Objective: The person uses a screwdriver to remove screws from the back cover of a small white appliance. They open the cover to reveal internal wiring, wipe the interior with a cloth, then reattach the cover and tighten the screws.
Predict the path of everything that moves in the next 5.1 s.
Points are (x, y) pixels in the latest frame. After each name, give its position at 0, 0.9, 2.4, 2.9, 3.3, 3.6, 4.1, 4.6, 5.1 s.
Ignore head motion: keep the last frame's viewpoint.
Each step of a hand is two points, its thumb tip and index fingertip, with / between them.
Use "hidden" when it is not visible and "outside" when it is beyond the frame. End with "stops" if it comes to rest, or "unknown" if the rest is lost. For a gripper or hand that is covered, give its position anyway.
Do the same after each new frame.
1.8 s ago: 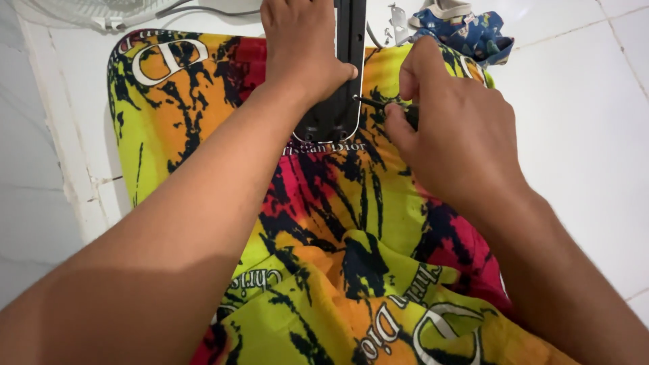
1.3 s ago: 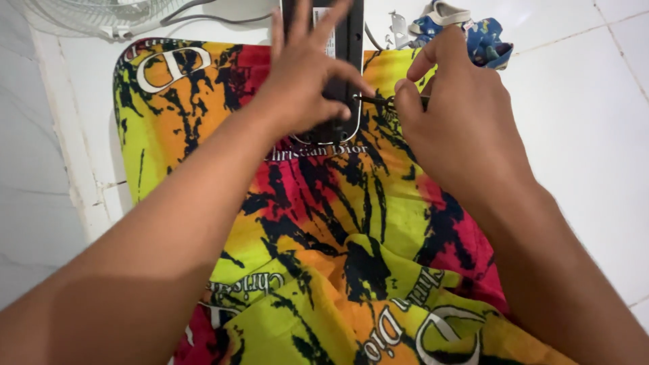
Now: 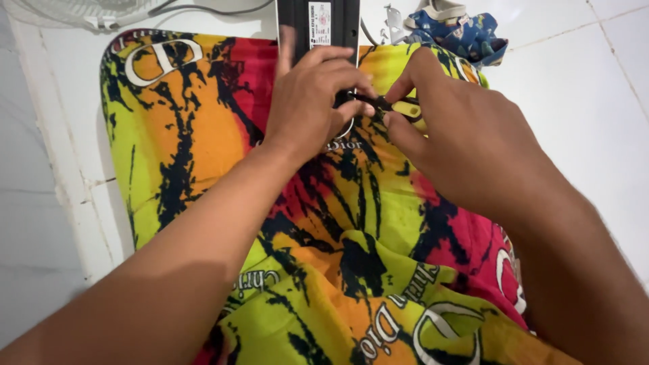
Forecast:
white fan base with black back cover: (318, 49) (323, 56) (324, 46) (318, 46) (319, 38) (310, 33) (313, 43) stops
yellow and black screwdriver: (391, 105) (382, 103) hidden hidden hidden (381, 98) (382, 121) (385, 121) (361, 153)
left hand: (372, 106)/(374, 93) (371, 106)/(370, 92) (382, 104)/(369, 80) (369, 103)/(363, 90) (358, 116)/(366, 94) (360, 109)/(356, 90) (361, 82)/(361, 99) (352, 85)/(361, 101) (354, 105)/(366, 104)
right hand: (395, 124)/(415, 92) (387, 99)/(411, 95) (357, 90)/(393, 53) (361, 98)/(387, 61) (366, 135)/(374, 82) (359, 114)/(385, 86) (365, 138)/(377, 116) (365, 139)/(376, 112) (390, 115)/(392, 94)

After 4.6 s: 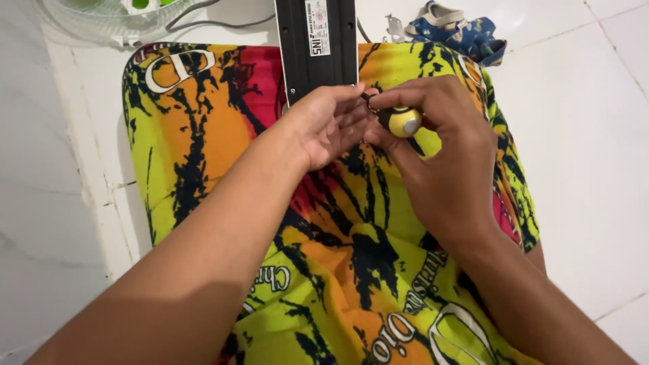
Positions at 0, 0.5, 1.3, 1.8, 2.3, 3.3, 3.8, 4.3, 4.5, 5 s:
yellow and black screwdriver: (392, 116) (370, 151) (359, 160) (381, 122) (397, 107) (420, 136) (439, 121) (348, 88) (340, 97) (336, 152)
left hand: (360, 84)/(369, 99) (363, 104)/(375, 102) (364, 105)/(376, 105) (386, 71)/(401, 71) (399, 54)/(408, 56) (435, 82)/(438, 86) (457, 72)/(460, 72) (360, 29)/(368, 28) (342, 41)/(350, 35) (330, 104)/(338, 97)
right hand: (372, 130)/(381, 100) (397, 106)/(399, 87) (384, 72)/(369, 67) (406, 31)/(408, 19) (384, 40)/(383, 26) unknown

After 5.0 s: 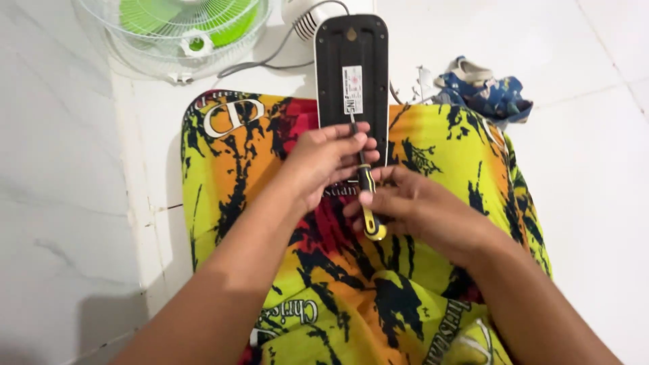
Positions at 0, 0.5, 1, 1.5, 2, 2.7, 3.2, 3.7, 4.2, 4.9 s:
white fan base with black back cover: (352, 97) (352, 97) (352, 93) (353, 92) (354, 91) (358, 94) (358, 95) (358, 92) (357, 91) (358, 86)
yellow and black screwdriver: (365, 182) (355, 200) (347, 199) (345, 195) (348, 188) (374, 182) (355, 164) (358, 165) (352, 187) (353, 173)
left hand: (361, 137)/(368, 129) (312, 104)/(302, 87) (328, 121)/(326, 103) (327, 121)/(326, 101) (326, 120)/(328, 100) (343, 120)/(330, 108) (345, 124)/(331, 113) (343, 121)/(333, 108) (351, 146)/(329, 100) (358, 138)/(336, 113)
right hand: (364, 191)/(360, 184) (362, 193)/(341, 204) (353, 187)/(331, 204) (354, 181)/(331, 200) (358, 175)/(329, 188) (378, 166)/(377, 177) (359, 167)/(378, 158) (365, 166)/(365, 160) (352, 156)/(340, 159) (361, 165)/(339, 168)

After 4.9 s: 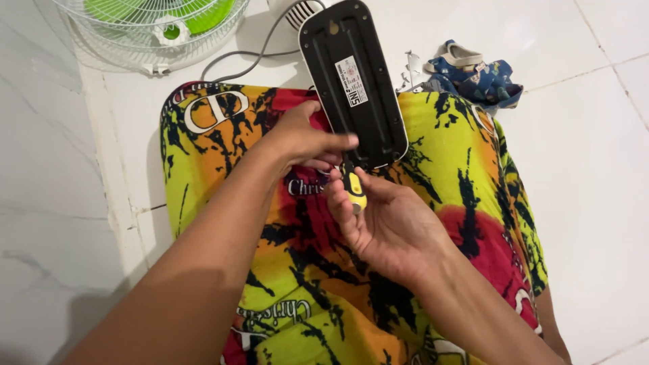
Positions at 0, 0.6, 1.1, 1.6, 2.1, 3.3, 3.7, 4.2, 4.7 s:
white fan base with black back cover: (354, 86) (364, 79) (364, 79) (365, 77) (367, 78) stops
yellow and black screwdriver: (351, 177) (368, 168) (372, 181) (386, 172) (394, 160) (385, 168) (370, 157) (394, 168) (378, 166)
left hand: (352, 140)/(329, 112) (365, 105)/(331, 109) stops
right hand: (358, 169)/(336, 174) (374, 154)/(358, 167) (371, 164)/(363, 185) (376, 148)/(376, 168) (391, 147)/(384, 151) (379, 149)/(369, 156) (371, 154)/(381, 191) (376, 140)/(367, 140) (364, 151)/(366, 172)

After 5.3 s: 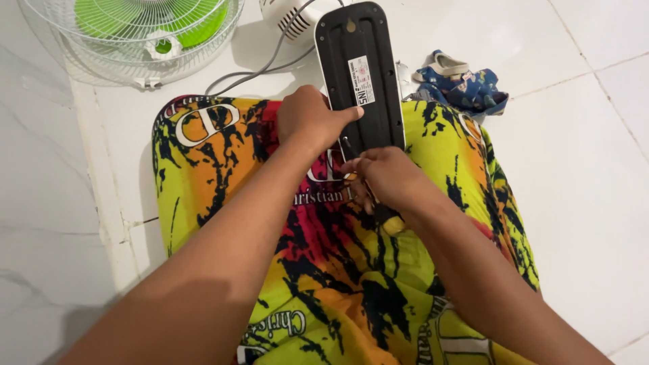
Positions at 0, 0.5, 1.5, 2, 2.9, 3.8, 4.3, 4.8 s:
yellow and black screwdriver: (373, 195) (372, 189) (363, 188) (360, 175) (346, 175) (356, 168) (359, 163) (360, 174)
left hand: (359, 116)/(327, 120) (356, 144)/(335, 134) (353, 147)/(335, 136) (349, 137)/(343, 130) (345, 140)/(338, 134) (351, 141)/(339, 131) (353, 137)/(337, 129) (350, 137)/(342, 133)
right hand: (354, 162)/(341, 173) (354, 149)/(339, 162) (350, 163)/(352, 183) (370, 159)/(347, 164) (361, 166)/(337, 156) (367, 146)/(343, 154) (368, 140)/(343, 149) (368, 151)/(346, 165)

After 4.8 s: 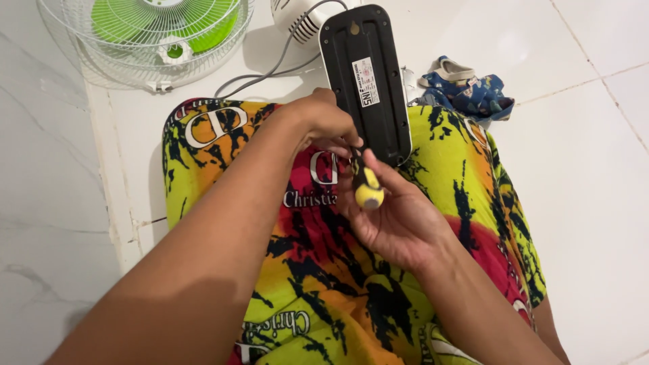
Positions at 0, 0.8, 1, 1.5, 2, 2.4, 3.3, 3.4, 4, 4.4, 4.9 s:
white fan base with black back cover: (365, 88) (361, 91) (358, 89) (359, 87) (350, 75) (351, 81) (355, 76) (353, 74) (339, 78) (347, 40) (345, 41)
yellow and black screwdriver: (363, 176) (432, 170) (459, 139) (395, 142) (371, 140) (424, 126) (405, 69) (403, 67) (403, 97) (418, 97) (409, 146)
left hand: (355, 140)/(347, 137) (333, 126)/(334, 115) (332, 129)/(332, 112) (355, 142)/(328, 105) (338, 128)/(315, 90) (340, 131)/(318, 91) (341, 130)/(318, 65) (343, 132)/(316, 62) (330, 128)/(298, 54) (339, 99)/(313, 44) (334, 122)/(303, 55)
right hand: (372, 153)/(350, 167) (422, 163)/(410, 167) (422, 153)/(440, 150) (387, 167)/(405, 150) (361, 168)/(381, 147) (394, 153)/(411, 144) (397, 86)/(405, 79) (399, 87)/(405, 79) (383, 97)/(395, 103) (375, 111)/(399, 109) (405, 127)/(395, 143)

